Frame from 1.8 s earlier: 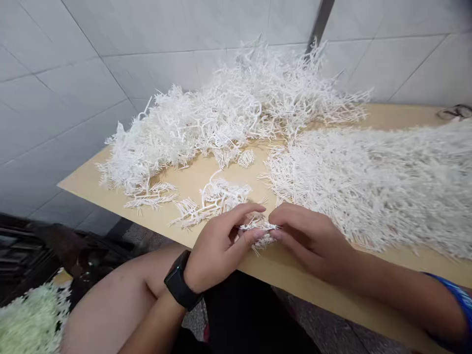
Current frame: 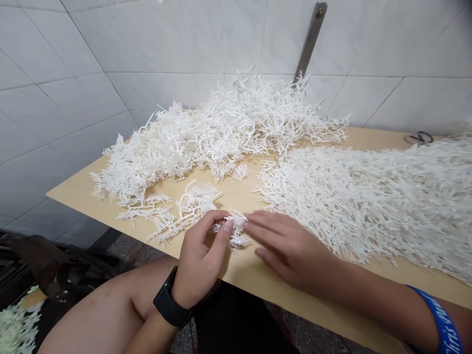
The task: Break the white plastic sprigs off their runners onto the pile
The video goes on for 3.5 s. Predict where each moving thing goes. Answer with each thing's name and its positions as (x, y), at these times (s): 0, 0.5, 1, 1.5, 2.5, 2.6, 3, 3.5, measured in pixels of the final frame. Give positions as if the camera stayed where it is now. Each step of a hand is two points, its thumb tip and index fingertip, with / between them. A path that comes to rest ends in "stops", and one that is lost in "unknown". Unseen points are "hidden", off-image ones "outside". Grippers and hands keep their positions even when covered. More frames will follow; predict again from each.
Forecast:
white plastic runner with sprigs: (203, 206) (205, 209) (214, 211) (215, 210) (211, 209) (211, 207) (209, 212) (200, 212)
left hand: (230, 223)/(232, 223) (241, 233)/(250, 226) (249, 243)/(248, 241) (247, 246)/(250, 243) (243, 233)/(243, 235) (244, 232)/(242, 234) (241, 224)/(242, 230) (233, 225)/(239, 231)
right hand: (259, 246)/(242, 227) (266, 244)/(248, 229) (260, 243)/(255, 248) (261, 246)/(261, 255) (257, 248)/(255, 255) (255, 249)/(254, 254) (255, 248)/(253, 250) (251, 250)/(246, 244)

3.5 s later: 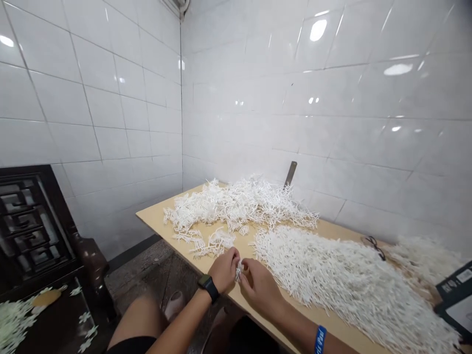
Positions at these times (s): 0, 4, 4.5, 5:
white plastic runner with sprigs: (221, 244) (229, 247) stops
right hand: (244, 275)/(242, 270) (243, 279)/(241, 280) (245, 278)/(241, 281) (248, 271)/(245, 274)

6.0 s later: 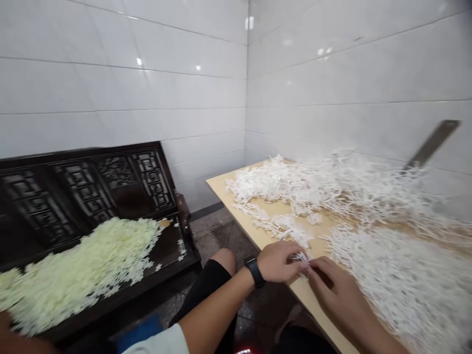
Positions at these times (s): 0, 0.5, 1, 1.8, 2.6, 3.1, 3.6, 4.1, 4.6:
white plastic runner with sprigs: (289, 232) (293, 231) (286, 228) (292, 233) (296, 235) (298, 237) stops
left hand: (308, 263)/(310, 259) (312, 269)/(312, 265) (306, 253)/(305, 257) (310, 263)/(308, 264) (300, 266)/(307, 268) (302, 261)/(307, 268) (306, 262)/(309, 266) (300, 254)/(307, 247) (303, 260)/(307, 253)
right hand: (308, 266)/(305, 271) (310, 270)/(313, 277) (321, 261)/(313, 262) (309, 268)/(308, 268) (311, 268)/(305, 272) (315, 265)/(310, 271) (318, 270)/(317, 279) (364, 252)/(384, 287) (310, 269)/(306, 256)

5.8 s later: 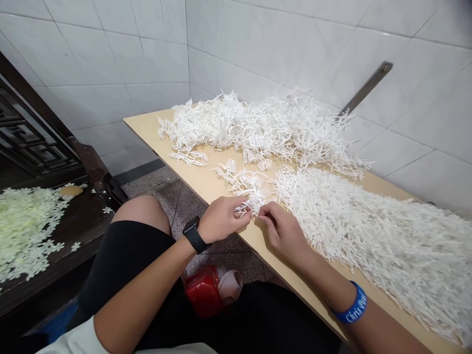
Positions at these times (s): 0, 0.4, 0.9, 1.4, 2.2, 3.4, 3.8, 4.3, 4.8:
white plastic runner with sprigs: (247, 187) (248, 185) (244, 183) (245, 186) (248, 187) (237, 180) (238, 179) (241, 182) (244, 182)
left hand: (250, 213)/(251, 217) (255, 208)/(254, 206) (245, 205)/(246, 205) (252, 211)/(250, 216) (251, 211)/(251, 215) (246, 200)/(244, 202) (252, 206)/(249, 210) (254, 213)/(255, 214) (252, 212)/(255, 215)
right hand: (264, 216)/(261, 221) (289, 201)/(286, 204) (263, 217)/(252, 208) (260, 218)/(252, 211) (262, 216)/(254, 218) (261, 219)/(255, 214) (259, 220)/(253, 207) (262, 217)/(258, 220) (259, 218)/(254, 208)

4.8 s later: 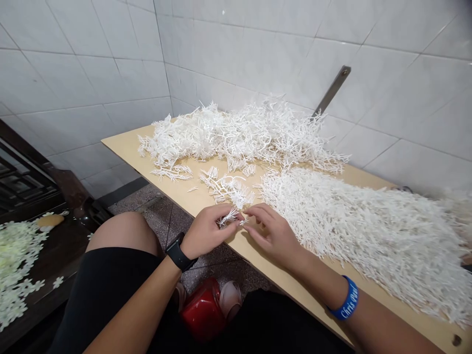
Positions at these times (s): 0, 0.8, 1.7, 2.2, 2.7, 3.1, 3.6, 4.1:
white plastic runner with sprigs: (229, 191) (230, 191) (233, 190) (236, 191) (235, 194) (227, 186) (220, 182) (219, 182)
left hand: (239, 220)/(242, 222) (241, 218)/(235, 229) (239, 213)/(242, 225) unknown
right hand: (246, 225)/(241, 216) (247, 221)/(245, 226) (249, 220)/(249, 230) (249, 217)/(255, 230) (249, 217)/(253, 230) (266, 207)/(263, 219) (272, 219)/(256, 207) (263, 210)/(259, 195)

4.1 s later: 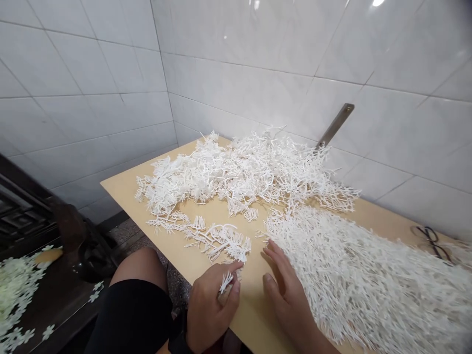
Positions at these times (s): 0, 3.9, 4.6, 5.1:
white plastic runner with sprigs: (218, 241) (229, 262) (232, 250) (233, 261)
left hand: (237, 281)/(243, 266) (221, 273)/(220, 258) (231, 270)/(232, 272) (239, 270)/(238, 274)
right hand: (266, 274)/(261, 252) (251, 292)/(238, 267) (257, 299)/(239, 280) (251, 296)/(241, 276)

